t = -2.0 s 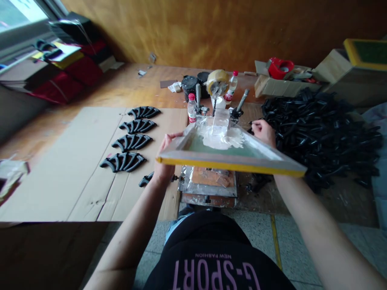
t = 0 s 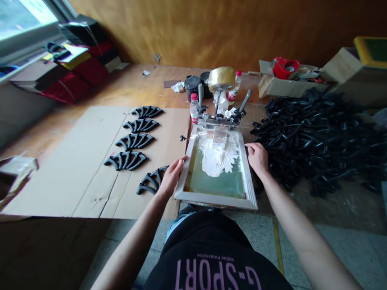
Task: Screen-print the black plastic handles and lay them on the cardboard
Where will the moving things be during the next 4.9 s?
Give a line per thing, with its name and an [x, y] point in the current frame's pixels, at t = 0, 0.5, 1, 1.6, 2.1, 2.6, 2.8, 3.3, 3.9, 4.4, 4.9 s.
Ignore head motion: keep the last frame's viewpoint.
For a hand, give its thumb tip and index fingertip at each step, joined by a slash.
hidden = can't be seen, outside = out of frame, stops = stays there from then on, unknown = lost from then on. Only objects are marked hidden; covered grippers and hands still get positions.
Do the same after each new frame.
yellow-edged screen printing frame: [216, 165] [227, 153] [223, 166] [217, 165] [217, 165] [240, 125] [240, 116] stops
ink-covered squeegee: [220, 139] [220, 139] [220, 139] [215, 168] [216, 161] [220, 108] stops
fan-shaped bunch of black handles: [154, 180] [154, 180] [154, 180] [154, 180] [154, 180] [154, 180] [154, 180] [154, 180] [121, 182] [127, 178] [109, 180]
black plastic handle: hidden hidden hidden hidden hidden [218, 165] [216, 164] [138, 197] [130, 189] [127, 188] [98, 184]
left hand: [183, 159]/[188, 158] [173, 139]/[184, 139] [181, 154]/[187, 153] [190, 168]/[188, 162] [190, 167]/[188, 162] [172, 117]/[185, 118] [180, 132]/[190, 132] [145, 193]/[158, 196] [140, 185]/[140, 196] [159, 185]/[153, 177] [129, 194]/[127, 184]

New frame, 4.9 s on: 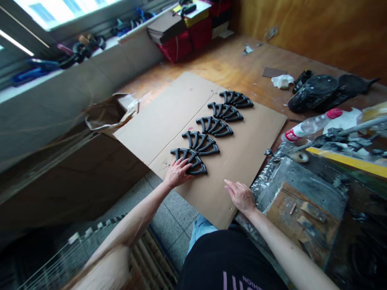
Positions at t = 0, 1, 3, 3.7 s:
yellow-edged screen printing frame: [357, 168] [357, 168] [285, 197] [271, 190]
fan-shaped bunch of black handles: [192, 161] [199, 168] stops
black plastic handle: [177, 155] [183, 161] stops
left hand: [192, 177]/[193, 165] [261, 211]/[257, 198] [330, 216]/[315, 207] [282, 205]/[274, 189]
right hand: [227, 187]/[225, 181] outside/[382, 279] outside/[375, 247] [335, 249]/[323, 245]

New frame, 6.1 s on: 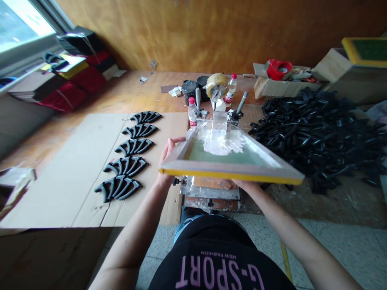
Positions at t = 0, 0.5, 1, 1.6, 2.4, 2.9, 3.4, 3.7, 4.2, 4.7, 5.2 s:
yellow-edged screen printing frame: [224, 153] [215, 165] [215, 166] [229, 139] [234, 120] [234, 120] [218, 168] [216, 167] [216, 166] [229, 140] [235, 118]
ink-covered squeegee: [220, 125] [215, 151] [216, 175] [221, 118] [221, 118] [221, 118] [221, 118] [215, 157] [215, 169] [219, 120] [219, 120]
black plastic handle: hidden hidden hidden [217, 167] [159, 167] [165, 168] stops
black plastic handle: hidden hidden hidden hidden hidden [226, 164] hidden hidden hidden [218, 167] [198, 175]
left hand: [172, 140]/[185, 142] [191, 170]/[188, 162] [191, 169]/[188, 163] [173, 126]/[183, 127] [167, 166]/[169, 174] [175, 143]/[179, 148] [184, 165]/[188, 161] [190, 172]/[188, 165] [190, 171]/[188, 165] [167, 128]/[182, 129] [197, 173]/[201, 178]
right hand: [226, 168]/[221, 165] [217, 156]/[215, 154] [220, 174]/[214, 174] [243, 141]/[244, 142] [255, 160]/[251, 159] [229, 162]/[226, 160] [244, 150]/[240, 149] [217, 161]/[215, 160] [215, 172]/[212, 170] [239, 145]/[241, 148] [216, 174]/[217, 173]

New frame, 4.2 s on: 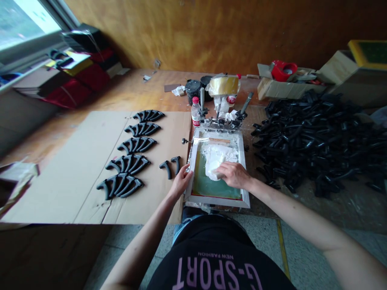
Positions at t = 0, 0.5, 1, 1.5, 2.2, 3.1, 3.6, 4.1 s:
yellow-edged screen printing frame: [218, 167] [235, 141] [242, 119] [242, 119] [226, 165] [218, 166] [227, 160] [242, 122]
ink-covered squeegee: [219, 170] [224, 120] [224, 120] [224, 120] [224, 120] [219, 173] [223, 134] [223, 134]
black plastic handle: hidden [221, 168] [200, 176] [161, 170] stops
black plastic handle: hidden hidden hidden [254, 163] hidden hidden hidden [214, 165]
left hand: [193, 171]/[190, 165] [172, 128]/[186, 129] [199, 173]/[204, 179] [169, 170]/[169, 177] [181, 156]/[189, 156] [192, 173]/[190, 168] [172, 145]/[188, 148] [208, 168]/[214, 173]
right hand: [218, 173]/[214, 171] [242, 146]/[244, 149] [218, 174]/[219, 174] [252, 164]/[250, 161] [245, 153]/[240, 148] [224, 174]/[218, 174] [250, 127]/[251, 122] [218, 170]/[219, 171]

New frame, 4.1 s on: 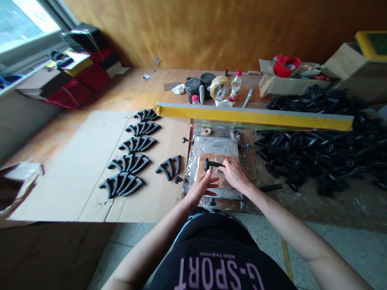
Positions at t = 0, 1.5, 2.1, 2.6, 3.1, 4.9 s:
yellow-edged screen printing frame: [243, 120] [223, 166] [219, 165] [219, 166] [245, 115] [248, 120]
ink-covered squeegee: [222, 133] [222, 133] [221, 171] [219, 147] hidden hidden
black plastic handle: [214, 164] [156, 175] stops
left hand: [208, 167]/[215, 172] [182, 157]/[189, 157] [193, 171]/[191, 165] [192, 168]/[189, 162] [175, 119]/[187, 118] unknown

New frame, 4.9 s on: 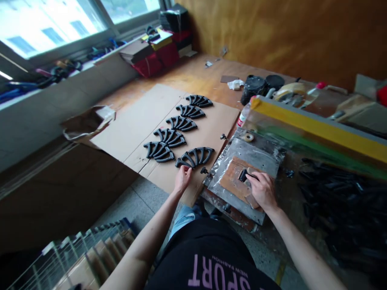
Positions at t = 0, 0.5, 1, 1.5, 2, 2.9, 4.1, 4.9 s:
black plastic handle: [209, 155] [207, 150] [207, 149] [207, 149] [207, 150] [208, 149] [227, 108] [231, 112]
black plastic handle: [203, 155] [200, 150] [199, 148] [199, 148] [200, 149] [201, 148] [221, 106] [227, 110]
black plastic handle: [196, 156] [192, 151] [190, 149] [191, 149] [192, 151] [193, 150] [216, 104] [222, 109]
black plastic handle: [189, 160] [181, 152] [179, 148] [180, 149] [181, 151] [184, 151] [209, 104] [218, 108]
black plastic handle: hidden [178, 160] [177, 158] [177, 158] [178, 159] [178, 157] [204, 106] [212, 108]
right hand: [251, 179]/[243, 174] [195, 161]/[193, 157] [189, 159]/[191, 157] [189, 160]/[191, 157] [190, 162]/[192, 157] [188, 164]/[193, 158] [206, 112]/[214, 108] [307, 210]/[297, 203]

